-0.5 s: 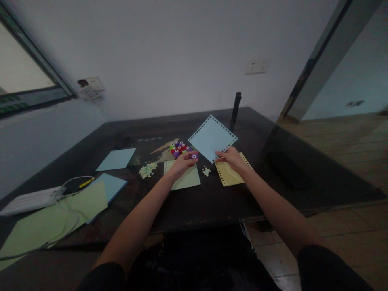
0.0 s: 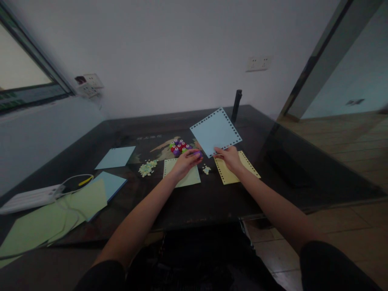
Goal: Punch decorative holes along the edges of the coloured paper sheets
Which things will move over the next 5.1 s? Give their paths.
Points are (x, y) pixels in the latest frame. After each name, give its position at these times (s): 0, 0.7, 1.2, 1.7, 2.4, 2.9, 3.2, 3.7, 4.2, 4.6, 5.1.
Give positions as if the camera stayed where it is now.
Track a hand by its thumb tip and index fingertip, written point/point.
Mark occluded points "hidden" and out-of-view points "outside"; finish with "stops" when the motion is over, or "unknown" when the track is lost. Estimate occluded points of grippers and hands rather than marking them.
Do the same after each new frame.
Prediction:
left hand: (199, 155)/(199, 151) (203, 157)/(203, 153) (204, 158)/(203, 153) (204, 156)/(202, 154) (205, 156)/(205, 156) stops
right hand: (214, 148)/(216, 146) (213, 148)/(215, 147) (213, 148)/(214, 146) (208, 151)/(210, 152) (207, 153)/(210, 155) stops

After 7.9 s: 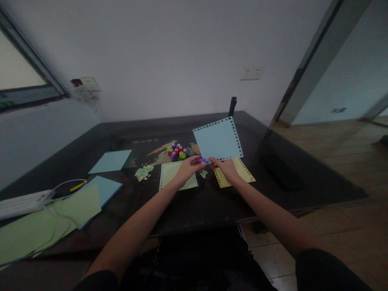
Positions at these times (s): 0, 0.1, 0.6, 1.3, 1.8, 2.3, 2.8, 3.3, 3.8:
light blue paper sheet with punched edges: (218, 140) (219, 139) (221, 138) (219, 138) (221, 135) (255, 119) (251, 136) (249, 138) (240, 145)
small purple craft punch: (202, 161) (202, 161) (200, 164) (201, 163) (199, 160) (200, 156) (210, 148) (215, 145) (216, 148)
left hand: (206, 165)/(205, 157) (205, 165)/(204, 157) (200, 171)/(206, 159) (202, 169)/(207, 161) (202, 161)/(204, 158) (204, 160)/(204, 157) (212, 151)/(211, 149) (217, 150)/(215, 147) (200, 163)/(203, 160)
right hand: (209, 158)/(211, 161) (210, 157)/(212, 161) (211, 156)/(214, 158) (212, 156)/(214, 160) (216, 153)/(219, 154) (250, 139)/(252, 143) (254, 151)/(255, 149) (258, 149)/(258, 150) (252, 152)/(251, 152)

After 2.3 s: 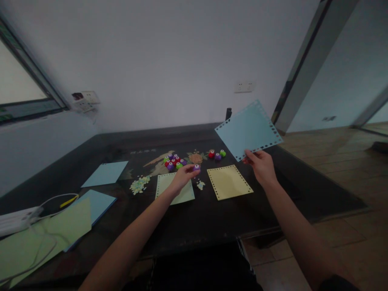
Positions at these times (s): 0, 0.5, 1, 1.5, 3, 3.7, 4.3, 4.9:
light blue paper sheet with punched edges: (249, 131) (246, 146) (245, 148) (236, 155) (232, 168) (231, 182) stops
small purple craft punch: (196, 168) (207, 159) (212, 156) stops
left hand: (201, 171)/(200, 168) (209, 162)/(208, 159) (214, 160)/(212, 157) (197, 174)/(200, 171) (216, 173)/(213, 167) (216, 186)/(217, 182) (215, 187)/(217, 186) (215, 187)/(217, 186)
right hand: (245, 150)/(247, 154) (250, 161)/(251, 159) (253, 159)/(254, 160) (247, 162)/(247, 162) (245, 168)/(245, 163) (243, 179)/(241, 177) stops

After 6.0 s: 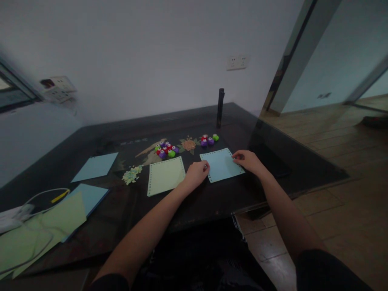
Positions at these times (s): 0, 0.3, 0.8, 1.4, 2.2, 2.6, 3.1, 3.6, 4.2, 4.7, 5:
light green paper sheet with punched edges: (167, 175) (167, 175) (167, 175) (167, 175) (167, 175) (167, 175) (166, 174) (163, 168) (164, 162) (158, 153) (139, 146)
left hand: (207, 169)/(209, 169) (208, 170)/(209, 167) (196, 167)/(198, 165) (156, 167)/(159, 163) (160, 170)/(160, 160) (160, 170)/(160, 159) (158, 167)/(159, 161) (151, 159)/(149, 154) (159, 165)/(162, 161) (154, 160)/(155, 157) (144, 155)/(144, 152)
right hand: (234, 161)/(233, 159) (234, 160)/(233, 158) (233, 155)/(232, 154) (179, 158)/(177, 154) (177, 165)/(175, 156) (178, 165)/(176, 156) (178, 161)/(177, 156) (174, 158)/(177, 159) (176, 151)/(177, 152) (179, 146)/(179, 150) (179, 146)/(180, 152)

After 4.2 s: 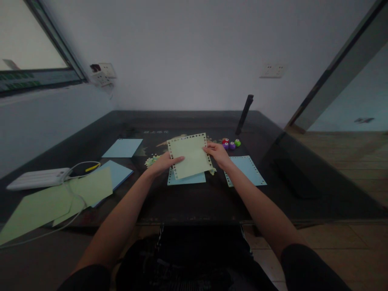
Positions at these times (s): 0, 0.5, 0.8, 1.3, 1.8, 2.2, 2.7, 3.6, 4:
light green paper sheet with punched edges: (190, 156) (185, 147) (169, 136) (166, 135) (174, 138) (185, 145) (193, 148) stops
small green craft punch: (192, 150) (192, 150) (192, 150) (192, 150) (203, 150) (214, 151) (218, 156) stops
left hand: (184, 159)/(185, 155) (178, 153)/(180, 150) (171, 146)/(170, 143) (170, 145)/(169, 142) (178, 150)/(177, 147) (187, 156)/(186, 153) (191, 161)/(189, 156) stops
right hand: (202, 148)/(201, 149) (205, 144)/(203, 147) (204, 144)/(203, 150) (193, 147)/(194, 147) (191, 151)/(193, 147) (209, 154)/(212, 149) (220, 155)/(220, 152) stops

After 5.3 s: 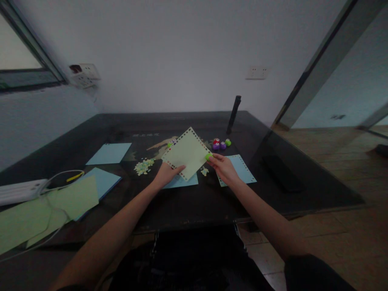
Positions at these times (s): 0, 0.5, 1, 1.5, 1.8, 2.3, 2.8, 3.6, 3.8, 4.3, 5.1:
left hand: (184, 166)/(183, 155) (184, 166)/(184, 155) (184, 166)/(184, 155) (184, 166)/(184, 155) (184, 166)/(184, 156) (185, 167)/(184, 155) (186, 168)/(185, 157) (188, 171)/(187, 159) (188, 172)/(188, 160) (189, 173)/(189, 163) (188, 169)/(188, 175)

